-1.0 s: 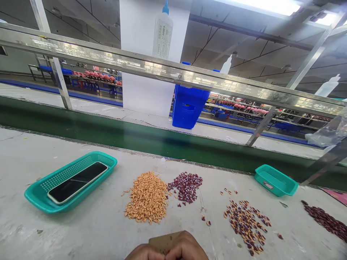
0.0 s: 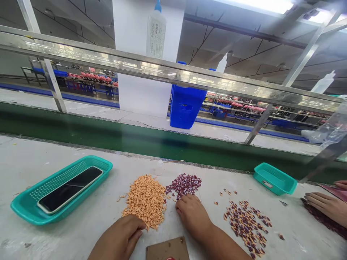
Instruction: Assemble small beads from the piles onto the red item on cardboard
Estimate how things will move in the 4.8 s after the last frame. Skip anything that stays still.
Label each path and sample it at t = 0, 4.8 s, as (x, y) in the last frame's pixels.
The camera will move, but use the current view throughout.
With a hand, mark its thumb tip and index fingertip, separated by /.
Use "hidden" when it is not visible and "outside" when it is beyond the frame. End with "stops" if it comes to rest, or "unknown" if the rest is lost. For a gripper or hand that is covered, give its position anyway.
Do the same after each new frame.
right hand: (180, 208)/(177, 211) outside

